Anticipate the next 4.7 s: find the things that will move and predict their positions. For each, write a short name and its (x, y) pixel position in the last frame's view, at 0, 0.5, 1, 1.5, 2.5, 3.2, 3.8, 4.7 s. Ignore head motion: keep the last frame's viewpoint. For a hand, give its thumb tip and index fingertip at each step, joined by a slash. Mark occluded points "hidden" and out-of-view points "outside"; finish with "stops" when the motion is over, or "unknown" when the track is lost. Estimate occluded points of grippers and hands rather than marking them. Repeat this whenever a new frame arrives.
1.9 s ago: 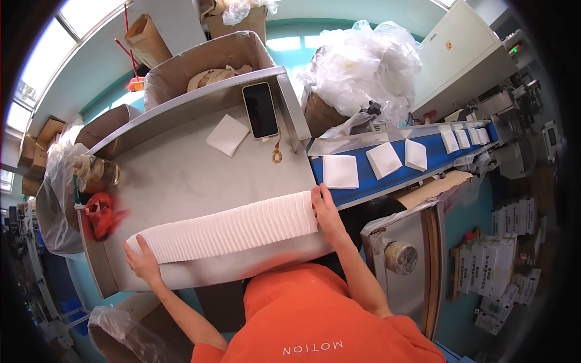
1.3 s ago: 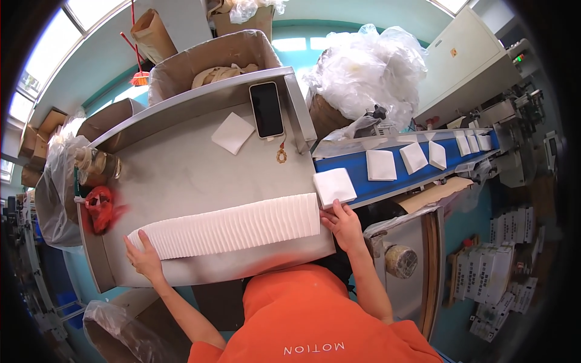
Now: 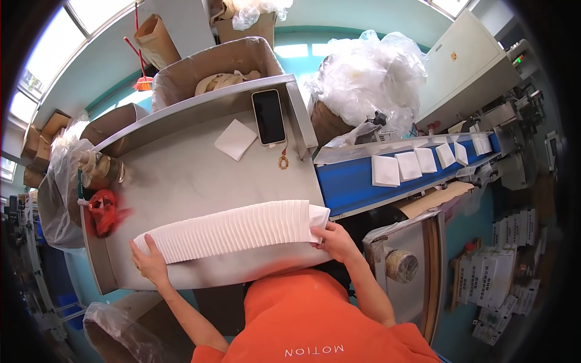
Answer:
folded white tissue: (319, 221) (370, 174) (370, 174) (370, 174) hidden hidden hidden hidden
folded white tissue: hidden hidden hidden hidden hidden hidden (312, 220) (390, 165)
left hand: (146, 237)/(129, 240) (150, 236)/(132, 237) (152, 233)/(134, 234) (156, 231)/(136, 230) (162, 228)/(142, 223) stops
right hand: (317, 221)/(311, 221) (316, 214)/(307, 215) (308, 211)/(299, 210) (303, 210)/(303, 206) (320, 205)/(314, 205) (314, 219)/(307, 219) (310, 218)/(304, 218) (305, 212)/(302, 209)

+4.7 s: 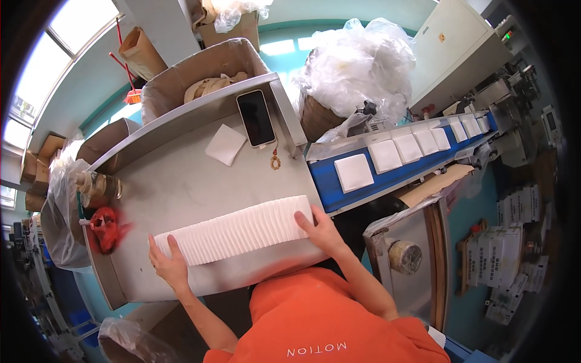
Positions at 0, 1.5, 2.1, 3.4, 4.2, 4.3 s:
folded white tissue: hidden hidden (313, 209) (441, 140) hidden hidden
right hand: (303, 211)/(300, 208) (295, 212)/(295, 207) (313, 213)/(308, 213) (318, 200)/(312, 200) (323, 199)/(318, 200) (314, 203)/(311, 202)

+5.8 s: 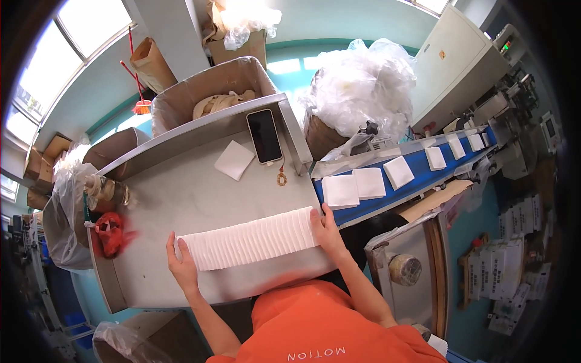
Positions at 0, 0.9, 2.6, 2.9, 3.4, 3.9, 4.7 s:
folded white tissue: hidden (320, 217) (413, 166) (413, 166) (413, 166) hidden hidden
folded white tissue: hidden hidden hidden hidden (315, 231) (373, 180) (373, 180)
right hand: (312, 211)/(308, 210) (319, 222)/(314, 221) (305, 216)/(309, 209) (308, 221)/(298, 223) (314, 227)/(312, 220) (307, 230)/(300, 231) (325, 219)/(319, 219)

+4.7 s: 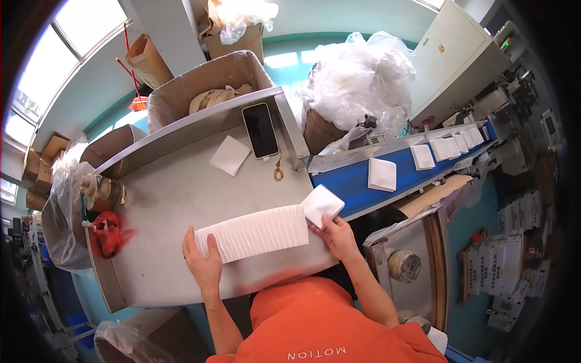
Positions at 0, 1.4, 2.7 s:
folded white tissue: (322, 205) (439, 151) hidden
left hand: (209, 237)/(189, 228) (227, 236)/(202, 223) (232, 238)/(204, 222)
right hand: (323, 215)/(317, 215) (293, 226)/(294, 219) (331, 207)/(324, 209)

